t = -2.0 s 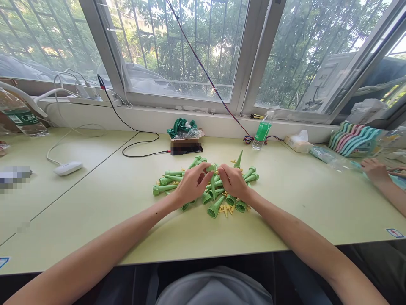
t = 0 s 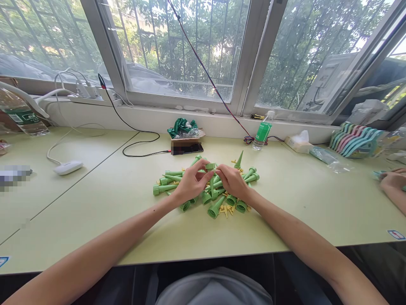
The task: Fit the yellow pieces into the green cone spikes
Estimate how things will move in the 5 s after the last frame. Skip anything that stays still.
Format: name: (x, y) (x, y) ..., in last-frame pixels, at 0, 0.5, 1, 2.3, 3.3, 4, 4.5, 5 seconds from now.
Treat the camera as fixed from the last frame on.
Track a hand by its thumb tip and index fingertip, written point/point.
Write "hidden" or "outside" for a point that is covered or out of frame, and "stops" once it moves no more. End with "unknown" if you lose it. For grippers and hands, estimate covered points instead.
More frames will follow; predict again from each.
left hand: (215, 173)/(210, 169) (214, 172)/(210, 169) (211, 166)/(208, 167) (217, 179)/(213, 174) (218, 178)/(213, 173) (217, 181)/(215, 178) (217, 183)/(215, 179) (217, 180)/(214, 174)
right hand: (217, 172)/(218, 177) (216, 172)/(220, 178) (214, 175)/(214, 173) (218, 174)/(226, 182) (220, 170)/(224, 179) (221, 169)/(225, 179) (221, 169)/(228, 180) (220, 169)/(221, 174)

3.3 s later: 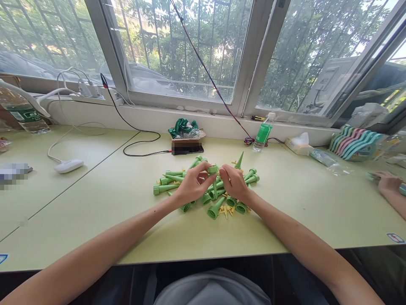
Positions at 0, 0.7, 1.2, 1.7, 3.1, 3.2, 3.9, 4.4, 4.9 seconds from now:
right hand: (221, 170)/(224, 180) (221, 170)/(225, 180) (221, 170)/(228, 180) (221, 169)/(221, 174) (218, 172)/(215, 173) (218, 172)/(215, 174) (218, 171)/(222, 179) (217, 173)/(215, 175) (217, 173)/(217, 177)

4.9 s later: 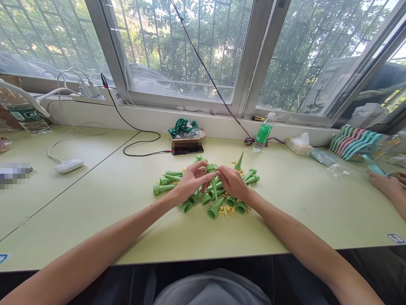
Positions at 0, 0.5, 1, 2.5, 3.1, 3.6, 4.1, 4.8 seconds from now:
left hand: (216, 175)/(211, 172) (217, 176)/(212, 173) (218, 178)/(213, 174) (220, 181)/(215, 174) (215, 172)/(209, 169) (219, 179)/(214, 172) (218, 183)/(216, 178) (220, 183)/(217, 177)
right hand: (217, 173)/(217, 177) (218, 173)/(223, 179) (218, 172)/(221, 180) (218, 167)/(224, 180) (218, 173)/(216, 172) (220, 171)/(221, 179) (221, 169)/(223, 184) (221, 167)/(223, 180)

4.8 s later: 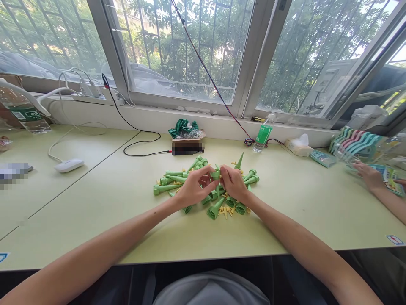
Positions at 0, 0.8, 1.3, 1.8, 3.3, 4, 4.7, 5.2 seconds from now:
left hand: (220, 184)/(217, 178) (215, 172)/(209, 171) (215, 171)/(210, 172) (215, 171)/(211, 173) (217, 171)/(211, 172) (217, 175)/(213, 172) (216, 177)/(214, 174) (213, 168)/(209, 170)
right hand: (221, 167)/(223, 180) (217, 174)/(213, 169) (217, 175)/(215, 176) (217, 174)/(219, 180) (218, 170)/(219, 178) (217, 170)/(220, 179) (219, 168)/(223, 180) (216, 173)/(215, 170)

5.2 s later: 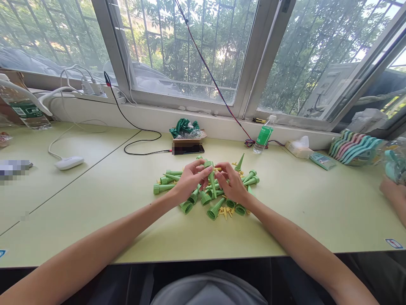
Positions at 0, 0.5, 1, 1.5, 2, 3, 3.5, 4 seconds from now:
left hand: (214, 168)/(210, 170) (215, 171)/(211, 172) (220, 180)/(214, 175) (219, 183)/(216, 178) (216, 171)/(212, 173) (216, 172)/(213, 175) (218, 177)/(215, 175) (216, 172)/(212, 174)
right hand: (217, 174)/(215, 170) (219, 172)/(218, 176) (221, 168)/(223, 182) (219, 168)/(224, 184) (216, 172)/(215, 171) (217, 173)/(221, 181) (219, 172)/(220, 183) (217, 173)/(218, 180)

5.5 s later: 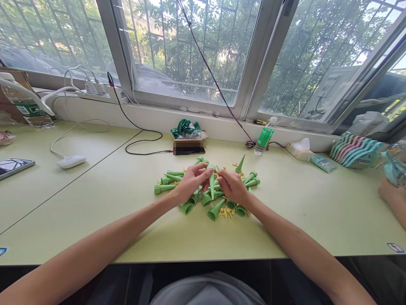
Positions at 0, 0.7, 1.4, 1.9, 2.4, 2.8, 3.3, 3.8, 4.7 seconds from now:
left hand: (214, 170)/(211, 174) (219, 180)/(216, 178) (218, 184)/(218, 181) (218, 173)/(212, 175) (214, 170)/(210, 173) (215, 171)/(211, 174) (216, 170)/(211, 175) (219, 174)/(213, 173) (215, 167)/(210, 174)
right hand: (217, 178)/(217, 182) (219, 170)/(223, 186) (217, 171)/(224, 190) (218, 171)/(216, 176) (217, 175)/(213, 176) (218, 175)/(215, 178) (217, 175)/(220, 182) (218, 169)/(222, 183) (217, 176)/(217, 179)

